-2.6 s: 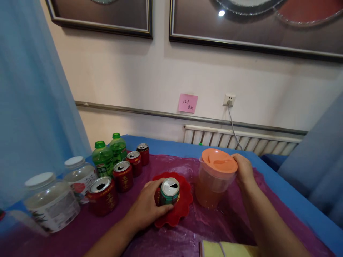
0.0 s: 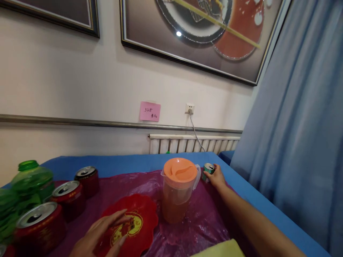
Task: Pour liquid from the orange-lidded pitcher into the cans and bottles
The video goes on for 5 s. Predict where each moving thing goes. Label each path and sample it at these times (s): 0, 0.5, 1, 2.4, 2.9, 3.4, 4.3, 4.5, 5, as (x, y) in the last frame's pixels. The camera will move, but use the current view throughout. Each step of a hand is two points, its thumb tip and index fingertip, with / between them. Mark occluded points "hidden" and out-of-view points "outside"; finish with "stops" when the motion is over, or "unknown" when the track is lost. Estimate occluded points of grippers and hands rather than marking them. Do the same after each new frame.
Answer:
clear pitcher with orange lid: (178, 190) (178, 190) (178, 190) (178, 190) (178, 190) (178, 190) (178, 190) (178, 195) (172, 198)
red drink can: (3, 252) (3, 252) (3, 252) outside outside outside (134, 215) (136, 216) (138, 216)
right hand: (204, 171)/(212, 164) (216, 173)/(218, 173) unknown

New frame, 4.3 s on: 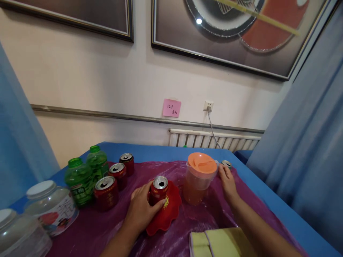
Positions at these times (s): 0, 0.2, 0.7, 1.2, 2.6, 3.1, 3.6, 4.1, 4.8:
clear pitcher with orange lid: (199, 178) (198, 179) (195, 180) hidden (194, 194) stops
red drink can: (159, 191) (160, 191) (162, 192) (167, 192) (171, 193) stops
left hand: (162, 198)/(156, 181) (161, 200)/(156, 182) (162, 203)/(157, 185) (165, 210)/(160, 188) (167, 214)/(162, 192) stops
right hand: (220, 166)/(217, 165) (216, 162)/(210, 165) (210, 160)/(214, 170) unknown

